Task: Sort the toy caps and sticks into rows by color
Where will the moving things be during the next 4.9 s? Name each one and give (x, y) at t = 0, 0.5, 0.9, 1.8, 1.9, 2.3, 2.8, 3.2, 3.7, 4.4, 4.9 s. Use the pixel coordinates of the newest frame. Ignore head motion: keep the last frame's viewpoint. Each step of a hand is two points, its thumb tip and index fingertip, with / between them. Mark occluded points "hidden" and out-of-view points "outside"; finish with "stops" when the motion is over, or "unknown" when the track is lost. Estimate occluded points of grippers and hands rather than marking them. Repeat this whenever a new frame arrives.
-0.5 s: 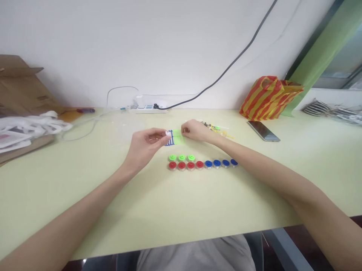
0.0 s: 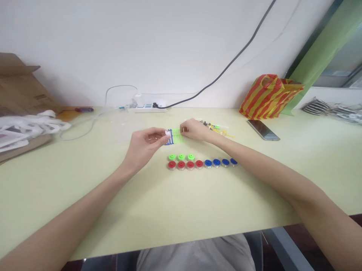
white toy cap: (167, 133) (167, 133) (168, 133) (169, 133) (177, 131) (206, 140) (207, 156) stops
left hand: (172, 137)/(168, 134) (172, 137)/(169, 135) (172, 137)/(168, 134) (175, 140)/(169, 133) (175, 139)/(170, 132) (167, 130)/(171, 134) (165, 128)/(170, 133) (165, 129)/(170, 133) (164, 128)/(170, 133) (164, 128)/(169, 133) (166, 132)/(168, 133)
right hand: (184, 134)/(182, 135) (185, 133)/(181, 134) (185, 131)/(182, 132) (171, 135)/(172, 136) (180, 133)/(181, 135) (210, 149)/(209, 148) (210, 157)/(209, 153) (209, 158)/(208, 153) (210, 159)/(209, 153) (213, 141)/(216, 139) (222, 129)/(218, 124)

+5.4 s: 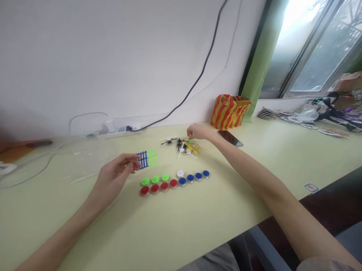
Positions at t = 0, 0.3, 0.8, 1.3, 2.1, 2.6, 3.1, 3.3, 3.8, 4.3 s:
green toy cap: (192, 142) (191, 141) (197, 135) (190, 123) (137, 168) stops
white toy stick: hidden hidden hidden hidden (142, 174) (167, 157) (173, 160) (172, 159) (163, 158) (160, 157)
left hand: (136, 162)/(140, 160) (137, 162)/(141, 160) (137, 163)/(142, 160) (136, 161)/(140, 160) (145, 171)/(144, 166) stops
right hand: (190, 140)/(189, 138) (189, 142)/(190, 141) (198, 137)/(197, 136) (191, 126)/(190, 125) (133, 171)/(146, 165) (167, 155)/(170, 156) (173, 153)/(172, 155) (176, 157)/(174, 157) (166, 156)/(164, 157) (165, 155)/(163, 156)

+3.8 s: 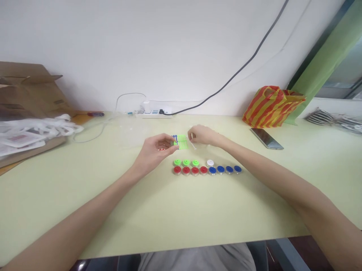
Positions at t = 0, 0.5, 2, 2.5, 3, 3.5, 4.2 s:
green toy cap: (175, 143) (175, 143) (175, 143) (180, 144) (189, 143) (206, 149) (203, 159)
left hand: (181, 147)/(177, 143) (181, 147)/(177, 143) (181, 147)/(177, 143) (184, 146)/(181, 140) (179, 136)/(185, 138) (170, 131)/(174, 137) (169, 131)/(174, 137)
right hand: (194, 141)/(191, 142) (192, 140)/(190, 141) (195, 126)/(193, 127) (185, 142)/(182, 147) (195, 141)/(199, 148) (214, 149)/(218, 150) (209, 156)/(210, 154)

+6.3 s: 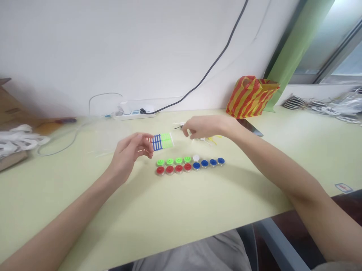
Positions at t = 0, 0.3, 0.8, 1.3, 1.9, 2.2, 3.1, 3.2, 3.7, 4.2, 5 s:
white toy cap: hidden hidden hidden hidden (161, 137) (156, 142) stops
white toy stick: hidden hidden hidden hidden (169, 141) (156, 136) (178, 139) (179, 139) (182, 143) (182, 143) (177, 140)
left hand: (146, 134)/(154, 139) (145, 134)/(153, 139) (146, 135)/(154, 141) (147, 135)/(155, 140) (161, 145)/(161, 138) (161, 147)/(158, 140) stops
right hand: (195, 139)/(188, 138) (205, 134)/(203, 134) (199, 135)/(195, 135) (197, 135)/(194, 134) (166, 141)/(167, 140) (157, 146)/(161, 141) (182, 137)/(179, 140) (184, 139)/(179, 143) (184, 138)/(179, 142) (187, 138)/(186, 143) (180, 137)/(179, 140)

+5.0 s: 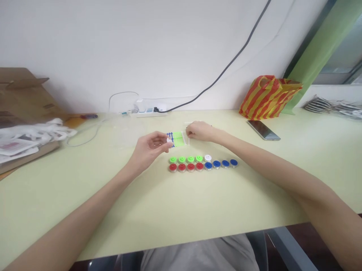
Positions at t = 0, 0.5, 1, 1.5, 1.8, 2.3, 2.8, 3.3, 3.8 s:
white toy cap: (169, 140) (169, 141) (170, 141) (170, 141) (170, 141) (170, 141) (169, 141) (163, 137) (197, 132)
left hand: (174, 145)/(170, 141) (174, 145)/(171, 141) (174, 145)/(171, 141) (175, 145)/(171, 142) (174, 145)/(171, 142) (174, 145)/(172, 142) (175, 145)/(172, 142) (167, 137)/(167, 135) (162, 130)/(167, 133)
right hand: (192, 136)/(190, 138) (190, 135)/(187, 138) (189, 135)/(187, 137) (188, 135)/(186, 137) (188, 133)/(186, 133) (190, 134)/(187, 137) (190, 133)/(188, 135) (166, 137)/(164, 138) (201, 131)/(200, 135)

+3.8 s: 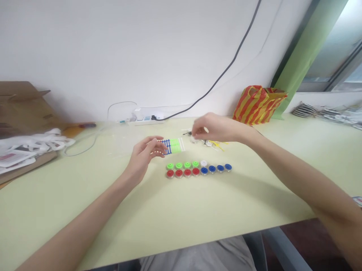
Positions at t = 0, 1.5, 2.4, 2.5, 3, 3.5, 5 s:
white toy cap: (193, 139) (212, 161) stops
white toy cap: hidden hidden (209, 142) (209, 142) (210, 140) (194, 140) (162, 144)
white toy stick: hidden hidden (211, 144) (211, 144) (212, 143) (198, 142) (161, 139)
left hand: (160, 138)/(165, 140) (162, 144)/(166, 143) (161, 143)/(164, 144) (160, 143)/(164, 143) (159, 142)/(163, 143) (171, 150)/(175, 150) (171, 149)/(163, 150)
right hand: (197, 138)/(196, 141) (213, 163)/(214, 164) (209, 138)/(208, 137) (209, 142)/(210, 139) (209, 147)/(215, 141) (198, 143)/(195, 142) (162, 145)/(164, 145)

